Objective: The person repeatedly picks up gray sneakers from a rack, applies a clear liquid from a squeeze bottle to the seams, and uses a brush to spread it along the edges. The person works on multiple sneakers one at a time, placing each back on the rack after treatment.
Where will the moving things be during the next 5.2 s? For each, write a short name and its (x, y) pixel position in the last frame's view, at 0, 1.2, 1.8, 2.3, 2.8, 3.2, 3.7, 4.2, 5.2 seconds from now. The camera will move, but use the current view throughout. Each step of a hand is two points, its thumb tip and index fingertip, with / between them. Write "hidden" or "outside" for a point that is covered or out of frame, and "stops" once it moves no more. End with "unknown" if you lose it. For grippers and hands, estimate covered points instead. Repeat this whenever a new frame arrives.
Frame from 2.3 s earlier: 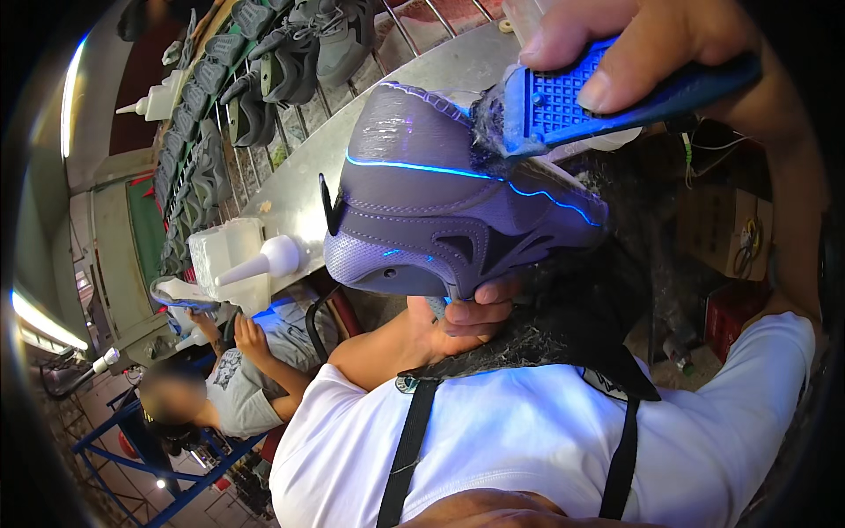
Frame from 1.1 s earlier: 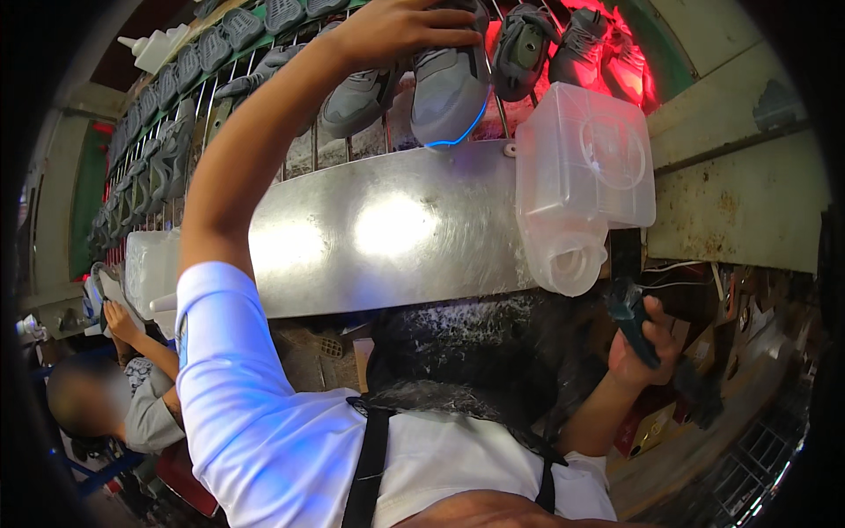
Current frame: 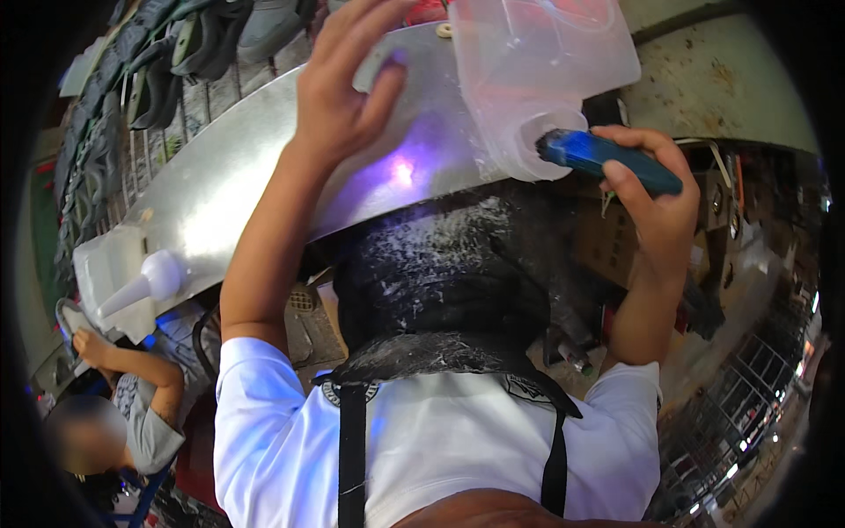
blue-green glue brush: (607, 158) (559, 136) (560, 167) (576, 173) (557, 197) (629, 159) (639, 188) (610, 188) (571, 150)
gray sneaker: hidden hidden hidden hidden (119, 107) (119, 107) (224, 9) (181, 57) (225, 196)
left hand: (384, 57)/outside (519, 79)/(553, 30) (509, 73)/(534, 21) (506, 73)/(531, 21) (509, 89)/(526, 29) (200, 0)/outside (220, 12)/(210, 5) (190, 45)/(175, 24) (245, 240)/(203, 182)
right hand: (610, 166)/(616, 137) (590, 172)/(563, 167) (537, 177)/(559, 151) (576, 192)/(578, 164) (569, 217)/(562, 192) (689, 165)/(647, 144) (703, 208)/(662, 172) (676, 205)/(631, 172) (563, 158)/(566, 132)

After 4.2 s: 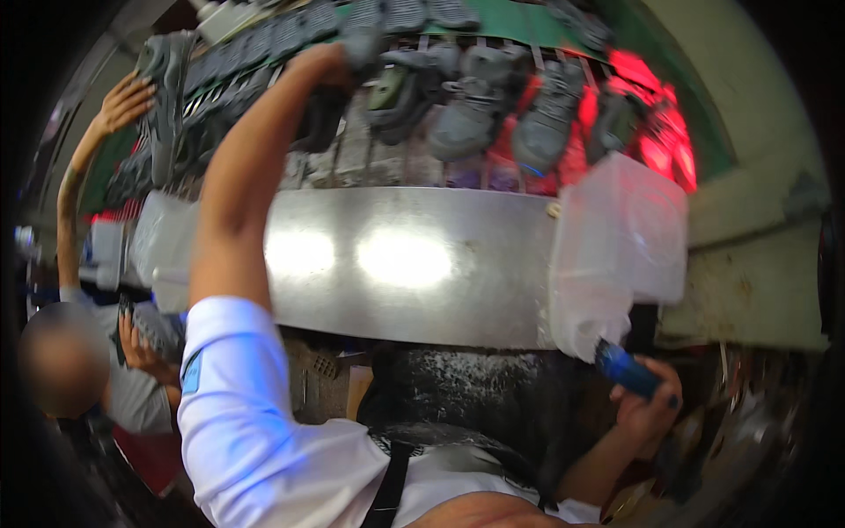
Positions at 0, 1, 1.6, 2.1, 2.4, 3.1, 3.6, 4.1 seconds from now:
blue-green glue brush: (630, 372) (613, 340) (598, 345) (616, 344) (605, 348) (605, 344) (528, 377) (478, 410)
gray sneaker: (333, 95) (328, 254) (314, 269) (291, 251) (301, 238) (350, 293) (404, 337) (403, 339)
left hand: (346, 91)/(339, 58) (335, 303)/(325, 238) (347, 318)/(341, 269) (339, 303)/(342, 266) (359, 292)/(349, 253) (358, 287)/(372, 243) (386, 362)/(397, 326) (406, 355)/(396, 358)
right hand: (674, 393)/(650, 362) (605, 346)/(615, 325) (589, 356)/(600, 332) (608, 342)/(611, 329) (603, 346)/(607, 331) (607, 348)/(607, 332) (559, 375)/(540, 362) (494, 415)/(486, 389)

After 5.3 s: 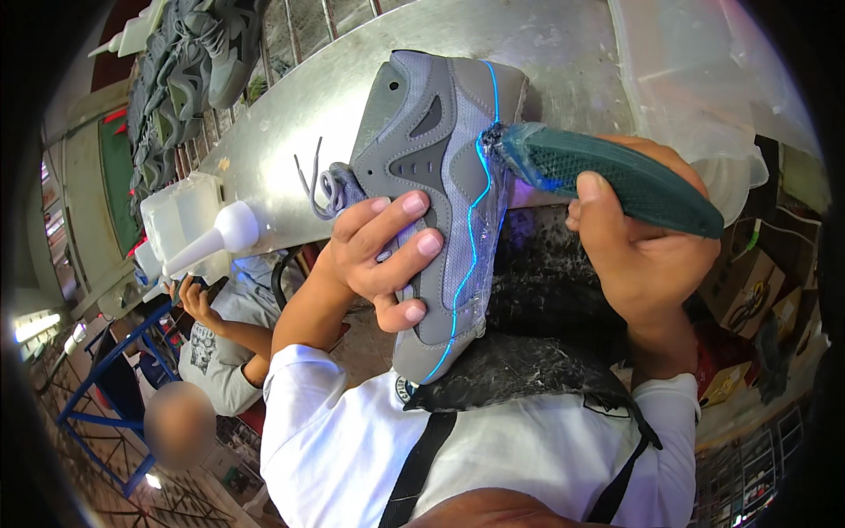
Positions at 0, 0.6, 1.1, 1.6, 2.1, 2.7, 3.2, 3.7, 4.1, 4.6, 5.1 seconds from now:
blue-green glue brush: (601, 176) (572, 260) (581, 307) (589, 339) (594, 379) (583, 436) (587, 491) outside hidden (725, 323) hidden
gray sneaker: (442, 205) (443, 209) (446, 219) (458, 232) (466, 255) (484, 277) (511, 275) (614, 217) (643, 121) (556, 31) (557, 62)
left hand: (433, 268)/(420, 305) (429, 265)/(417, 301) (429, 268)/(425, 298) (439, 268)/(444, 299) (448, 262)/(454, 259) (462, 218)/(466, 214) (485, 203)/(503, 157) (543, 192)/(634, 61) (528, 197)/(627, 1) (483, 201)/(537, 13) (476, 207)/outside
right hand: (578, 186)/(594, 153) (557, 279)/(571, 238) (561, 316)/(578, 281) (580, 351)/(586, 319) (592, 386)/(608, 358) (587, 460)/(606, 408) (585, 508)/(615, 474) outside/(723, 523) unknown

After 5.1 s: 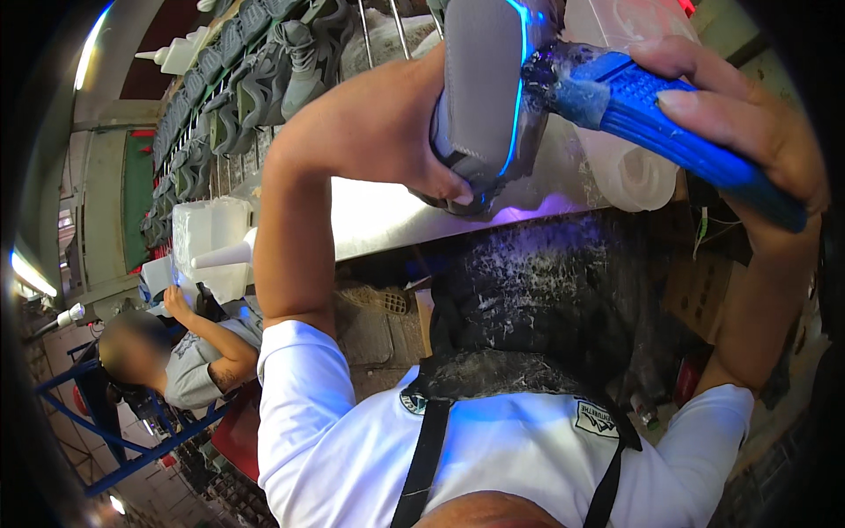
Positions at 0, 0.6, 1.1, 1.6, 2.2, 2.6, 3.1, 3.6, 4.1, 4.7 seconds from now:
blue-green glue brush: (660, 125) (594, 162) (570, 162) (557, 192) (598, 123) (675, 189) (668, 183) (592, 146) (616, 198) (601, 270)
gray sneaker: (491, 99) (465, 139) (456, 142) (452, 141) (455, 121) (348, 138) (353, 138) (469, 225) (465, 232) (463, 227)
left hand: (455, 190)/(503, 62) (475, 168)/(500, 71) (476, 129)/(477, 39) (475, 132)/(475, 40) (451, 153)/(448, 66) (399, 240)/(384, 180) (385, 218)/(335, 143) (423, 235)/(430, 99) (431, 243)/(434, 96) (441, 232)/(428, 84)
right hand: (705, 167)/(672, 100) (611, 186)/(592, 150) (584, 183)/(566, 145) (571, 195)/(553, 164) (617, 148)/(597, 112) (678, 186)/(683, 170) (694, 179)/(681, 171) (631, 181)/(596, 148) (630, 223)/(615, 167) (611, 295)/(604, 249)

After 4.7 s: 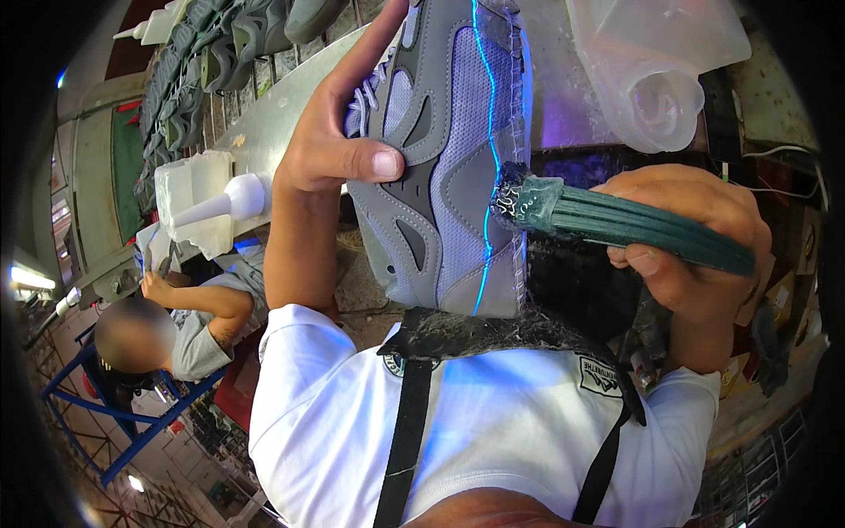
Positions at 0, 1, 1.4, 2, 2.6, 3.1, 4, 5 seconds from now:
blue-green glue brush: (621, 222) (682, 242) (727, 176) (773, 90) (743, 48) (717, 78) (738, 160) hidden
gray sneaker: (446, 158) (443, 161) (433, 123) (431, 100) (414, 109) (421, 112) outside outside
left hand: (410, 164)/(405, 1) (372, 102)/(389, 25) (335, 64)/(393, 30) (360, 104)/(426, 105) (383, 164)/(455, 193) (412, 161)/(470, 210) outside (479, 96)/(454, 37)
right hand: (631, 256)/(625, 195) (699, 314)/(674, 190) (748, 179)/(690, 94) (759, 87)/outside unknown

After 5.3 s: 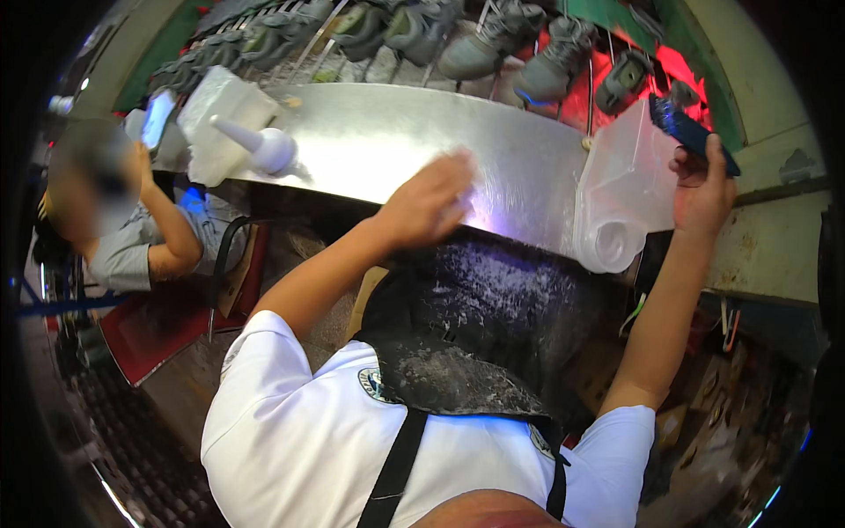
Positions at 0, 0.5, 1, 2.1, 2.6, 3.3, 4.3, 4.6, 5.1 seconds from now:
blue-green glue brush: (692, 135) (657, 128) (652, 120) (647, 128) (684, 160) (681, 158) (681, 159) (681, 157) (687, 170)
gray sneaker: (422, 29) (422, 29) (422, 29) (422, 29) (422, 29) (456, 35) (447, 40) (447, 38) (465, 30)
left hand: (466, 210)/(477, 176) (412, 171)/(415, 149) (415, 172)/(417, 152) (375, 249)/(382, 260) (364, 252)/(356, 251) (474, 40)/(433, 18) (459, 66)/(424, 38) (458, 61)/(428, 41) (483, 52)/(455, 37)
right hand: (713, 138)/(700, 133) (677, 122)/(662, 126) (679, 116)/(661, 120) (658, 116)/(649, 119) (707, 153)/(695, 158) (705, 153)/(692, 159) (708, 155)/(696, 163) (709, 157)/(693, 165) (718, 168)/(700, 170)

